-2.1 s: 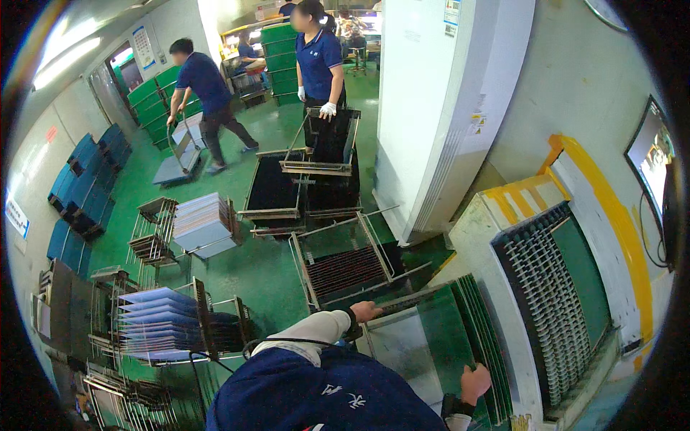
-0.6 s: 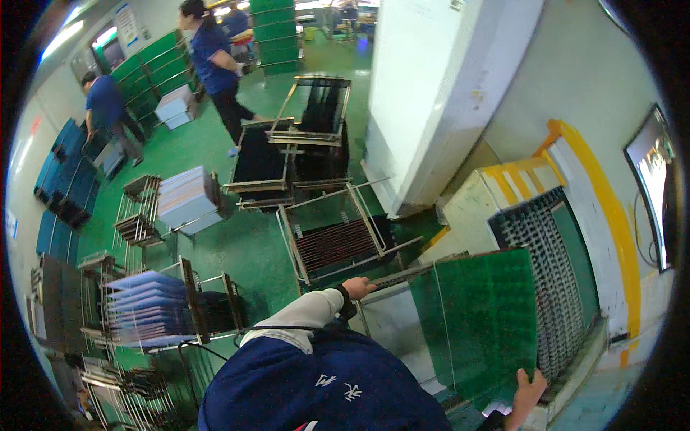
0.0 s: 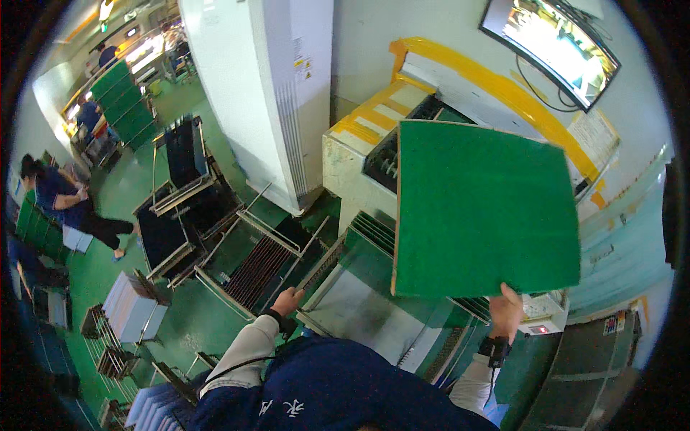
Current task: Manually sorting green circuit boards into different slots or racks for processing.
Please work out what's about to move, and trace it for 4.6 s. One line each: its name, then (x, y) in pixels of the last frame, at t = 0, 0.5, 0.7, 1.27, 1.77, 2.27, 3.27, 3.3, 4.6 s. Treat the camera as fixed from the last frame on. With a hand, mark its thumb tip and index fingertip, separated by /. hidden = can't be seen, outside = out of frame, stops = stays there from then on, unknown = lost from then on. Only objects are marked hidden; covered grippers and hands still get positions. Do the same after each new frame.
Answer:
green circuit board: (485, 210) (477, 209) (479, 209) (475, 200) (440, 150) stops
right hand: (509, 282)/(508, 271) (479, 257)/(479, 258) (473, 252)/(467, 254) (465, 241)/(451, 246) (436, 268)/(433, 270) (422, 294)/(425, 286) (418, 297)/(422, 289) (417, 298)/(421, 290) (424, 290)/(430, 281)

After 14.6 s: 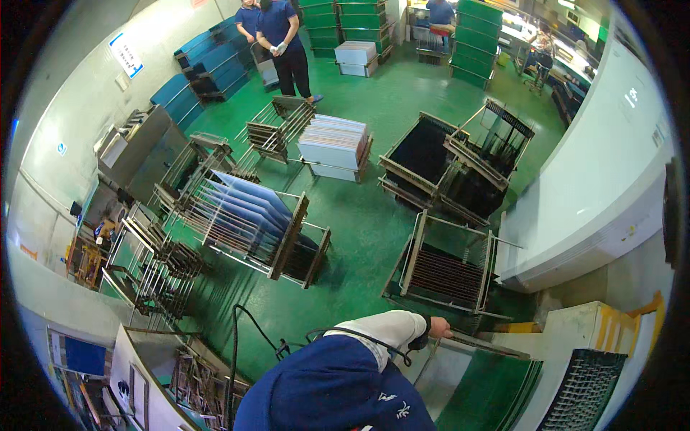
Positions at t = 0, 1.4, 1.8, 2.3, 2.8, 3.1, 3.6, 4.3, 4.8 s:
green circuit board: (487, 393) (481, 405) (483, 404) (507, 422) outside outside outside outside outside
left hand: (452, 335)/(444, 333) (448, 328)/(443, 324) (449, 330)/(443, 327) (450, 328)/(441, 326) (441, 330)/(441, 326) (440, 324)/(433, 322) (440, 317)/(431, 315) (438, 320)/(430, 320) (448, 325)/(438, 323)
right hand: outside (476, 430)/outside outside outside outside outside outside outside outside

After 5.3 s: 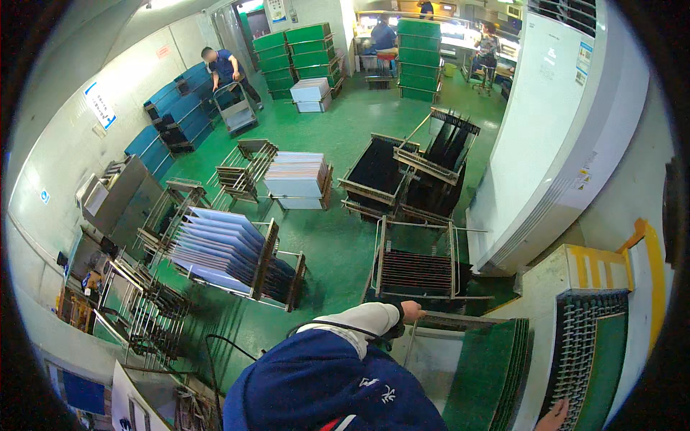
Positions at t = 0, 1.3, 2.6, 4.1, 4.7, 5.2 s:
right hand: (561, 402)/(568, 402) (491, 403)/(498, 400) (487, 403)/(493, 403) (495, 402)/(504, 403) (493, 402)/(503, 401) (486, 401)/(498, 399)

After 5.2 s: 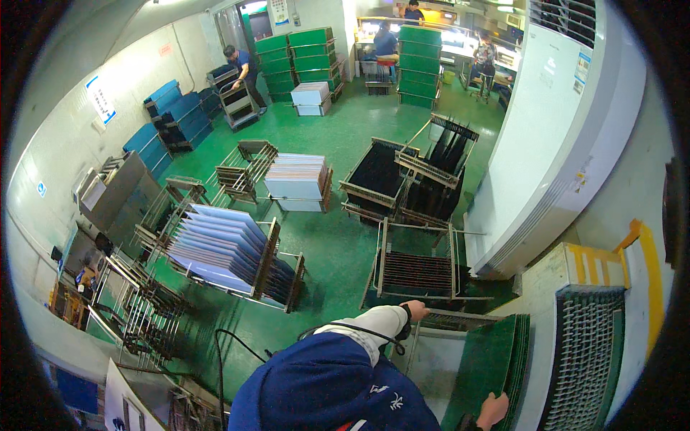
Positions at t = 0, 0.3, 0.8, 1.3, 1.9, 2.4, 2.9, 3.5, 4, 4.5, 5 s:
green circuit board: (484, 372) (485, 373) (485, 372) (485, 372) (484, 372) (492, 369) (537, 365) (585, 379) (589, 384) (600, 377) (600, 374)
right hand: (490, 397)/(502, 395) (494, 397)/(504, 397) (495, 394)/(503, 396) (496, 394)/(503, 397) (496, 395)/(502, 397) (506, 397)/(514, 398) outside/(550, 429) outside (567, 408)/(564, 409) (572, 393)/(572, 393) (505, 397)/(513, 391)

